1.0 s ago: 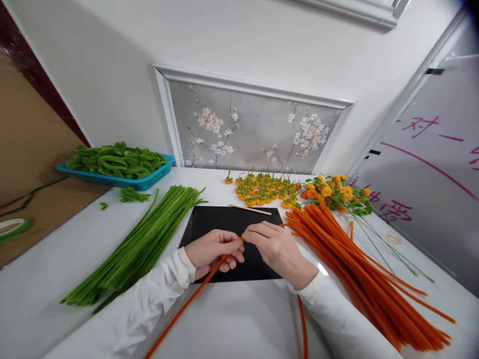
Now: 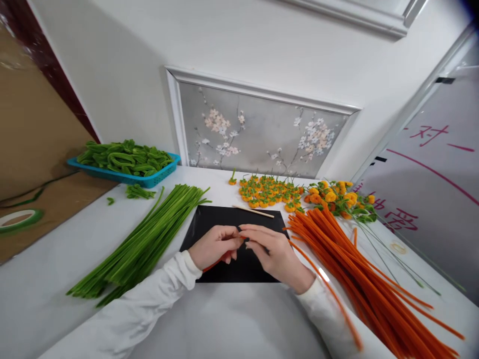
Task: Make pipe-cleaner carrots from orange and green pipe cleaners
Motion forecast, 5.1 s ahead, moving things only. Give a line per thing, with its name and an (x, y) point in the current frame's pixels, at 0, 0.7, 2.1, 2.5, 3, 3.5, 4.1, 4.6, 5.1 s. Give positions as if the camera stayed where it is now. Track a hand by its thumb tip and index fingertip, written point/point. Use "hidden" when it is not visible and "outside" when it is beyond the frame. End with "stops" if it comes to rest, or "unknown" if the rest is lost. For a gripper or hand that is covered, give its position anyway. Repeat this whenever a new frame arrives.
long orange pipe cleaner: (242, 238) (243, 241) (248, 245) (246, 242) (247, 246) (245, 233) (234, 236) (233, 239) (209, 265)
thin wooden stick: (254, 211) (254, 211) (254, 211) (254, 211) (254, 211) (254, 211) (247, 212) (240, 198) (220, 265)
left hand: (247, 240)/(237, 248) (249, 247)/(244, 254) (242, 243)/(238, 250) (246, 249)/(247, 238) (249, 246)/(249, 254) (236, 237)/(233, 243) (234, 241)/(230, 244) (236, 242)/(234, 244) (239, 245)/(243, 243)
right hand: (253, 241)/(239, 234) (253, 241)/(246, 244) (252, 245)/(256, 257) (256, 240)/(252, 250) (252, 244)/(249, 252) (268, 231)/(263, 234) (259, 212)/(259, 212) (256, 208)/(251, 208) (243, 241)/(237, 250)

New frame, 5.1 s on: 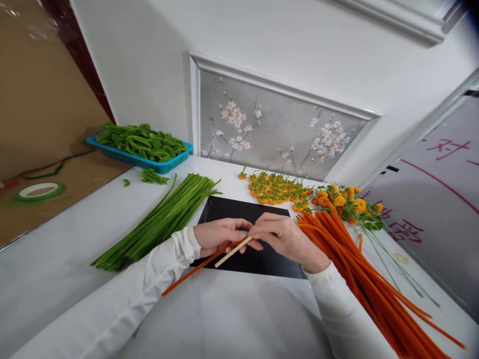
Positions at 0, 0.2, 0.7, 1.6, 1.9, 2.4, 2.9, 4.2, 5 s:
long orange pipe cleaner: (223, 250) (245, 232) (268, 217) outside (305, 216) (254, 235) (250, 236) (253, 233) (260, 232)
thin wooden stick: (235, 250) (256, 229) (252, 214) (249, 215) (257, 237) (262, 249) (266, 244) (255, 230) (275, 240)
left hand: (254, 234)/(255, 234) (251, 239)/(252, 238) (248, 224)/(249, 227) (246, 231)/(253, 220) (246, 238)/(245, 244) (254, 243)/(251, 260) (254, 254)/(248, 259) (249, 233)/(255, 235) (258, 236)/(266, 229)
right hand: (257, 231)/(249, 239) (267, 222)/(261, 224) (281, 216)/(276, 207) (406, 152)/(367, 149) (263, 220)/(251, 224) (266, 227)/(252, 231) (260, 230)/(249, 231) (262, 231)/(257, 235) (265, 233)/(267, 246)

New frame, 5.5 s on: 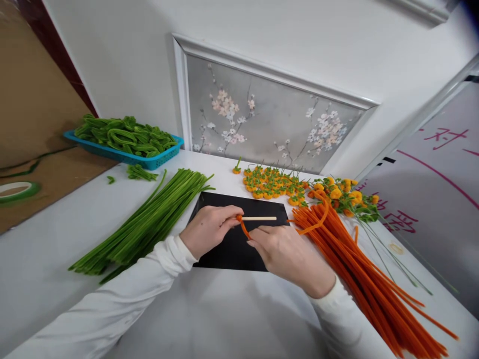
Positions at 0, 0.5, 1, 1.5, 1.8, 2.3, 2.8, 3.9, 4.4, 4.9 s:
long orange pipe cleaner: (245, 229) (252, 229) (251, 230) (241, 223) (245, 225) (254, 233) (247, 221) (237, 219) (240, 218) (237, 227)
thin wooden stick: (252, 218) (260, 237) (266, 235) (249, 210) (247, 222) (267, 242) (252, 212) (242, 205) (244, 206) (244, 216)
left hand: (236, 219)/(245, 217) (244, 231)/(247, 233) (247, 232)/(258, 228) (235, 213)/(241, 211) (236, 221)/(244, 220) (247, 237)/(259, 227) (239, 218)/(249, 213) (230, 213)/(238, 215) (236, 219)/(242, 207) (233, 219)/(240, 216)
right hand: (252, 240)/(259, 250) (260, 220)/(256, 224) (254, 232)/(258, 245) (248, 241)/(253, 246) (254, 226)/(251, 228) (257, 224)/(261, 235) (251, 233)/(263, 245) (245, 233)/(242, 243) (249, 232)/(245, 240) (248, 234)/(244, 237)

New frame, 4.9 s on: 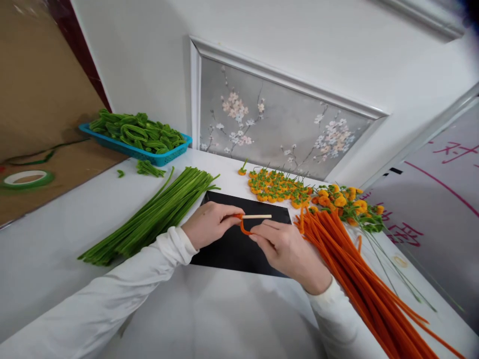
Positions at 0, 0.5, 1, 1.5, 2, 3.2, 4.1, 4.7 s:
long orange pipe cleaner: (242, 227) (255, 228) (252, 228) (247, 227) (253, 229) (248, 225) (257, 235) (252, 227)
thin wooden stick: (249, 216) (261, 235) (264, 230) (254, 221) (261, 231) (251, 216) (262, 240) (260, 228)
left hand: (239, 219)/(246, 217) (247, 233)/(255, 233) (249, 228)/(262, 225) (243, 221)/(251, 220) (248, 229)/(255, 230) (241, 219)/(250, 218) (251, 238)/(254, 239) (247, 228)/(260, 219)
right hand: (253, 234)/(249, 238) (267, 216)/(265, 219) (255, 236)/(257, 247) (251, 244)/(257, 253) (264, 221)/(261, 226) (256, 240)/(259, 247) (262, 222)/(263, 228) (258, 238)/(263, 251)

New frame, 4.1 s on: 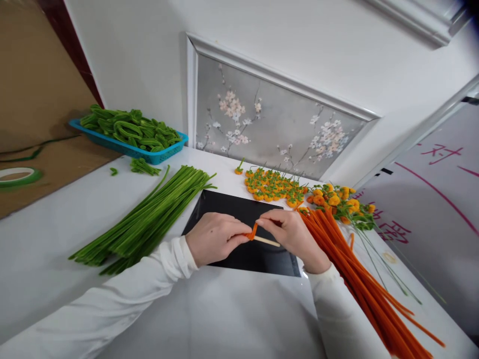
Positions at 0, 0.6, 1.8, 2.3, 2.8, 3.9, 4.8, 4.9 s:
long orange pipe cleaner: (253, 233) (248, 226) (251, 234) (248, 229) (247, 222) (242, 223) (252, 237) (251, 236)
thin wooden stick: (258, 238) (256, 227) (257, 239) (256, 228) (247, 216) (245, 217) (257, 240) (257, 239)
left hand: (247, 236)/(250, 238) (243, 227)/(256, 217) (243, 236)/(250, 239) (242, 231)/(249, 234) (239, 221)/(252, 217) (239, 221)/(246, 223) (246, 238)/(251, 243) (245, 238)/(250, 242)
right hand: (258, 221)/(259, 227) (254, 237)/(259, 249) (256, 218)/(256, 221) (257, 222)/(262, 235) (253, 237)/(262, 249) (249, 233)/(249, 239) (259, 223)/(256, 229) (259, 223)/(257, 231)

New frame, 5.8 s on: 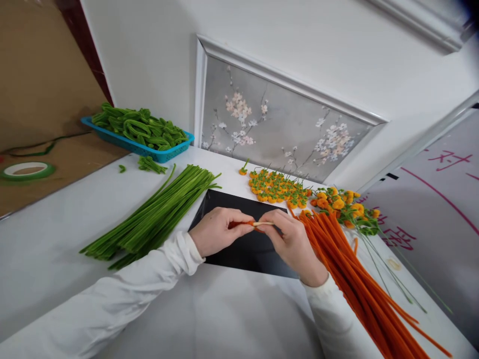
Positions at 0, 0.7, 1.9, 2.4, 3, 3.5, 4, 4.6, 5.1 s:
long orange pipe cleaner: (250, 224) (244, 213) (256, 242) (252, 228) (247, 218) (246, 221) (254, 228) (246, 225) (248, 221)
thin wooden stick: (255, 223) (245, 205) (261, 247) (261, 229) (251, 216) (250, 219) (258, 232) (257, 226) (251, 218)
left hand: (252, 228)/(256, 230) (243, 211)/(249, 210) (252, 243)/(252, 249) (252, 232)/(260, 231) (246, 221)/(252, 225) (243, 222)/(250, 225) (251, 234)/(251, 240) (251, 227)/(258, 220) (243, 221)/(250, 227)
right hand: (262, 224)/(259, 228) (254, 231)/(256, 237) (254, 221)/(259, 234) (258, 233)/(261, 242) (252, 233)/(249, 233) (255, 225)/(250, 225) (262, 219)/(256, 221) (260, 229)/(257, 238) (258, 230)/(254, 234)

